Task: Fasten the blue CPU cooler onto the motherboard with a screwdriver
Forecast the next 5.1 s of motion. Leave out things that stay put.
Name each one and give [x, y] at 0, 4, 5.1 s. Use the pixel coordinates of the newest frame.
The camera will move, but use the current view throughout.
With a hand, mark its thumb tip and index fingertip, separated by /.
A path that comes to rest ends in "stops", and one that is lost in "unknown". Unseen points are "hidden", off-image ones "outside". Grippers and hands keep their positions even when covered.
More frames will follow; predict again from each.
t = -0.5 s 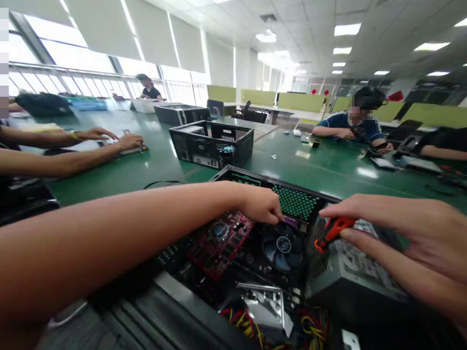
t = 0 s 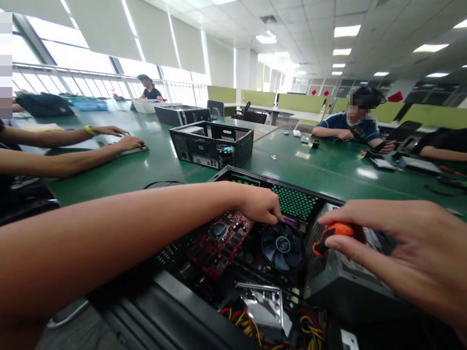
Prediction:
orange and black screwdriver: [328, 239] [330, 237] [296, 256]
right hand: [329, 234]/[316, 233] [334, 236]/[323, 225] [328, 267]/[300, 253]

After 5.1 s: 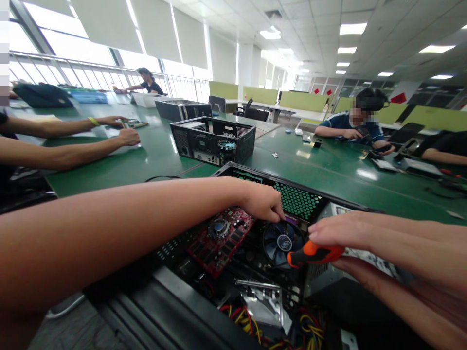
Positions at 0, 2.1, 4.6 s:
orange and black screwdriver: [305, 255] [337, 228] [300, 259]
right hand: [340, 268]/[310, 252] [349, 221]/[325, 217] [334, 279]/[312, 249]

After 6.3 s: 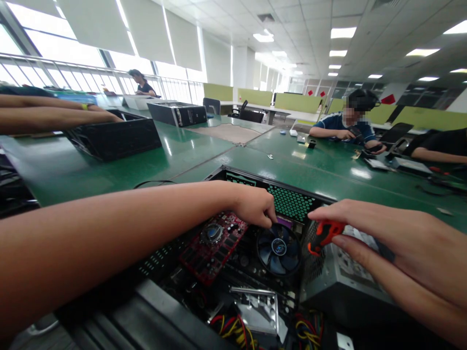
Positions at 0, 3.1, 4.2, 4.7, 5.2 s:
orange and black screwdriver: [321, 239] hidden [331, 243] stops

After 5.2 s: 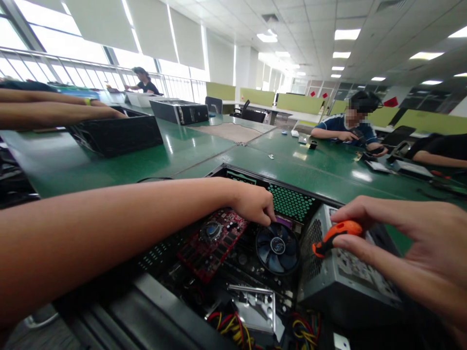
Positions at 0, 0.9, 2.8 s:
orange and black screwdriver: [328, 240] [295, 256] [323, 235]
right hand: [327, 232]/[326, 231] [337, 296]/[314, 261] [335, 237]/[316, 223]

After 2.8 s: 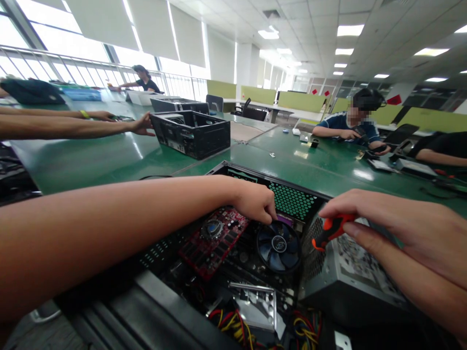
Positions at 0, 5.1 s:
left hand: [264, 222]/[275, 230] [251, 247]/[262, 239]
right hand: [339, 236]/[319, 221] [356, 270]/[336, 239]

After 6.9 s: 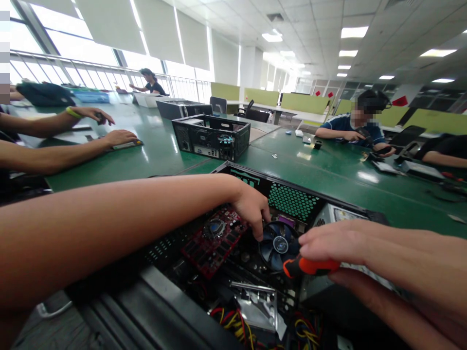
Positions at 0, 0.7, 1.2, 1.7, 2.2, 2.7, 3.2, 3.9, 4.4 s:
orange and black screwdriver: [301, 265] [297, 263] [299, 265] [343, 241] [334, 238] [331, 238] [335, 247] [300, 269] [299, 260]
right hand: [353, 291]/[333, 252] [353, 296]/[328, 251] [363, 304]/[334, 252] [368, 237]/[341, 222] [367, 275]/[343, 241] [367, 288]/[343, 250] [382, 313]/[352, 265] [343, 302]/[310, 274] [331, 300]/[311, 271]

